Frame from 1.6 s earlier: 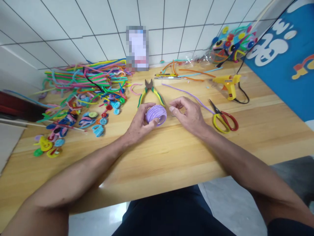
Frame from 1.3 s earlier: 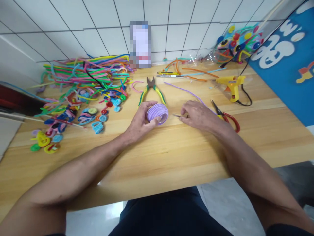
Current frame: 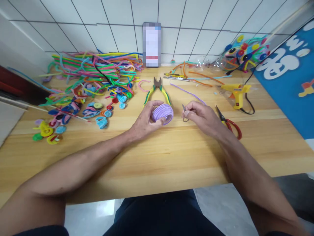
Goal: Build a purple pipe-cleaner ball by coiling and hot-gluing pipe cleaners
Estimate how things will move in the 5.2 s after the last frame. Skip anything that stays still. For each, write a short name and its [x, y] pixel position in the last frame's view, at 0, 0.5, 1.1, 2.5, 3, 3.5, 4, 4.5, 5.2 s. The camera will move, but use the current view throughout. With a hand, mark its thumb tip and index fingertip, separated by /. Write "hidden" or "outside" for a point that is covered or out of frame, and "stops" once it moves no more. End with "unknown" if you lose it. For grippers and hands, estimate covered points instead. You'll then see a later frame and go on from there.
small silver scissors: [185, 113] [172, 124] [171, 126] stops
right hand: [184, 113]/[185, 116] [171, 124]/[173, 128] [170, 125]/[172, 130] [169, 125]/[171, 129] [169, 124]/[170, 129] [168, 124]/[170, 129] stops

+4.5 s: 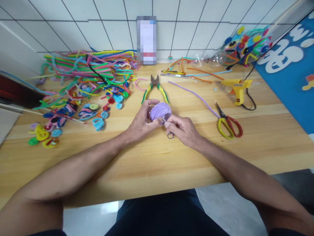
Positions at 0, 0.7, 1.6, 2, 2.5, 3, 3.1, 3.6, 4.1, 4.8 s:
left hand: [164, 119]/[159, 104] [165, 119]/[159, 104] [164, 119]/[159, 104] [164, 119]/[159, 104] [163, 118]/[159, 104] [165, 126]/[161, 103] stops

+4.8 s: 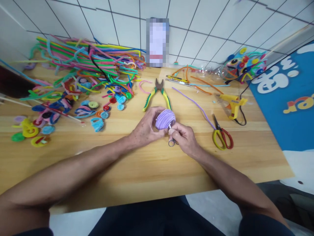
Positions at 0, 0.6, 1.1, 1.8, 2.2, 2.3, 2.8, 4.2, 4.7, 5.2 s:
small silver scissors: [171, 134] [178, 123] [180, 126] [182, 130] [182, 130] [182, 130] [182, 130] hidden hidden hidden
left hand: [168, 132]/[165, 112] [160, 119]/[159, 105] [163, 117]/[161, 112] [163, 126]/[161, 111] [166, 137]/[164, 115] [166, 138]/[165, 116] [167, 132]/[162, 112] [167, 128]/[166, 111] [167, 131]/[164, 109] [167, 136]/[169, 111]
right hand: [169, 131]/[172, 139] [178, 121]/[177, 114] [170, 129]/[167, 124] [171, 133]/[177, 118] [176, 130]/[179, 124] [177, 128]/[178, 125] [170, 133]/[176, 116] [168, 132]/[169, 112] [166, 133]/[168, 113] [164, 136]/[168, 112]

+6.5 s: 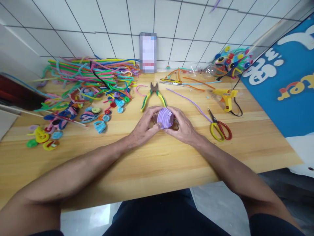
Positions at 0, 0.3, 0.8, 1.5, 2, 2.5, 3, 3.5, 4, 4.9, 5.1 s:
purple coiled pipe-cleaner ball: [165, 118] [164, 118] [163, 118] [162, 117] stops

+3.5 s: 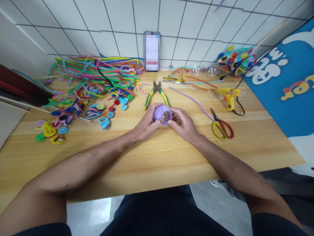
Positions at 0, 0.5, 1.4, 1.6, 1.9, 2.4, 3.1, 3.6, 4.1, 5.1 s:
left hand: [165, 120]/[163, 106] [165, 120]/[163, 107] [165, 121]/[163, 107] [166, 122]/[163, 107] [167, 124]/[165, 106] [170, 129]/[166, 109] [171, 129]/[165, 109] [170, 129]/[165, 108] [169, 129]/[165, 106] [160, 109]/[163, 108]

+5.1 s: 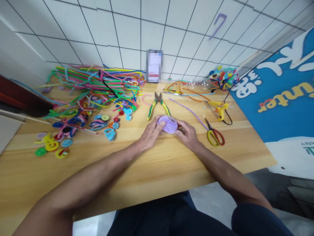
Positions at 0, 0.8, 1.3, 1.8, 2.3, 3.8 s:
left hand: [166, 122]/[166, 119] [172, 132]/[167, 118] [172, 134]/[166, 117] [170, 133]/[164, 115] stops

